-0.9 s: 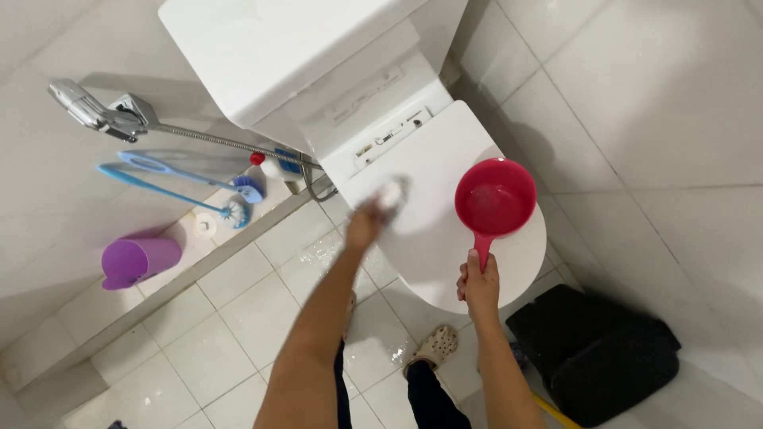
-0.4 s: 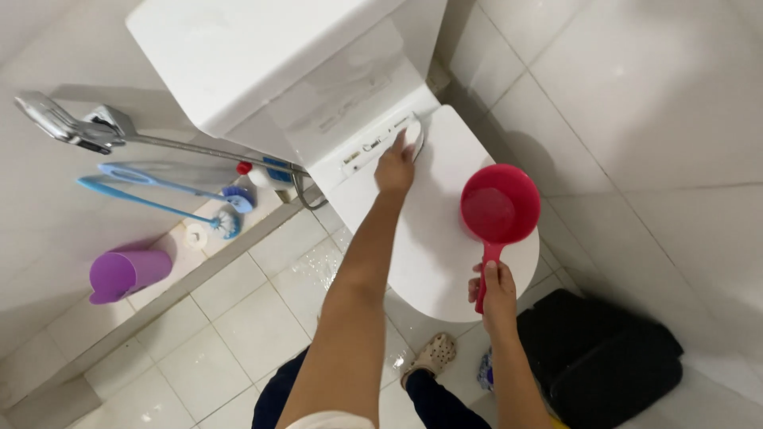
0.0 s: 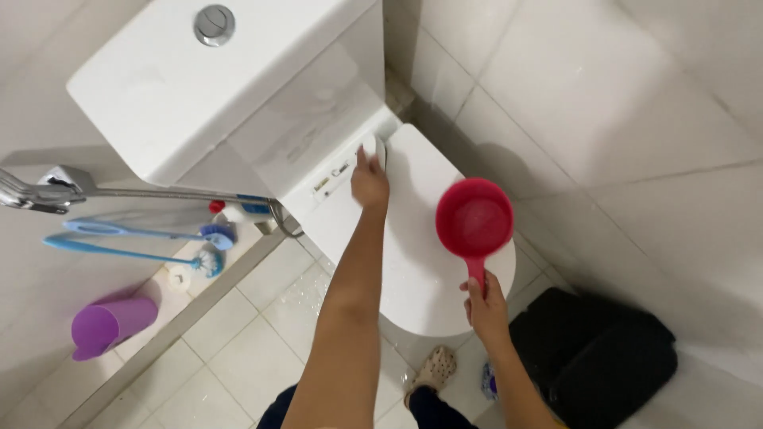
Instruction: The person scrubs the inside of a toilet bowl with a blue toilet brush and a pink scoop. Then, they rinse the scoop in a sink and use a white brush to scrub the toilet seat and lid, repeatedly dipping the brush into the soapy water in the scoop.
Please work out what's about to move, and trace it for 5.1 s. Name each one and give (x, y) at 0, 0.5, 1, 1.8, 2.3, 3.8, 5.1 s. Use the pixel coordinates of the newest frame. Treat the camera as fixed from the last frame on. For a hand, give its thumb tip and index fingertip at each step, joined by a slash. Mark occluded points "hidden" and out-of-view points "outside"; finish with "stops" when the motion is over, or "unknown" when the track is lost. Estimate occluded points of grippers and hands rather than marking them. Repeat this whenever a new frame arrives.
white scrub brush: (373, 153) (411, 137) (337, 199) (363, 157) (385, 166) (394, 240) (450, 185)
pink plastic scoop: (475, 222) (482, 210) (442, 197) (445, 186) (436, 177) (537, 277) (558, 270)
left hand: (376, 156)/(364, 145) (414, 143)/(404, 128) (342, 205)/(329, 190) (360, 152)/(349, 142) (386, 172)/(379, 153) (397, 248)/(387, 232) (449, 195)/(443, 174)
right hand: (472, 278)/(471, 268) (474, 267)/(474, 256) (433, 259)/(436, 237) (428, 243)/(436, 222) (418, 242)/(427, 219) (505, 324)/(515, 306) (538, 323)/(540, 309)

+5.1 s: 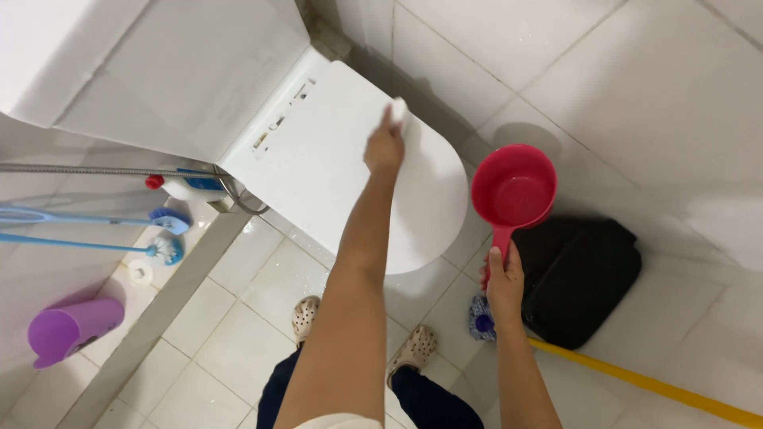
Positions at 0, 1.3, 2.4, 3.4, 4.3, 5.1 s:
white scrub brush: (397, 117) (279, 137) (252, 151) (301, 103) (62, 312) outside
pink plastic scoop: (513, 191) (362, 168) (357, 121) (370, 87) (180, 234) outside
left hand: (397, 128)/(389, 106) (280, 148)/(268, 133) (248, 147)/(238, 140) (302, 113)/(292, 99) (79, 318)/(52, 307) outside
right hand: (495, 248)/(497, 235) (356, 222)/(352, 218) (365, 171)/(363, 173) (382, 143)/(380, 155) (224, 266)/(238, 252) outside

